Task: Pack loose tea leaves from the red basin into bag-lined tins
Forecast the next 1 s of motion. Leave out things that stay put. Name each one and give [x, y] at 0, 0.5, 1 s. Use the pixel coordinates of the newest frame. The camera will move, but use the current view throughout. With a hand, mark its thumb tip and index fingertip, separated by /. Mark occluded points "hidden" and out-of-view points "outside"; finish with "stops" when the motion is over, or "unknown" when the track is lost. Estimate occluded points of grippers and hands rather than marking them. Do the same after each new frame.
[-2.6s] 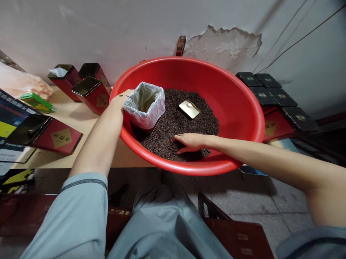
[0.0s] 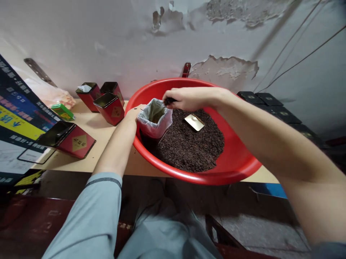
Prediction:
right hand: [166, 109]/[163, 106] [162, 99]/[159, 101] [166, 163]/[167, 144]

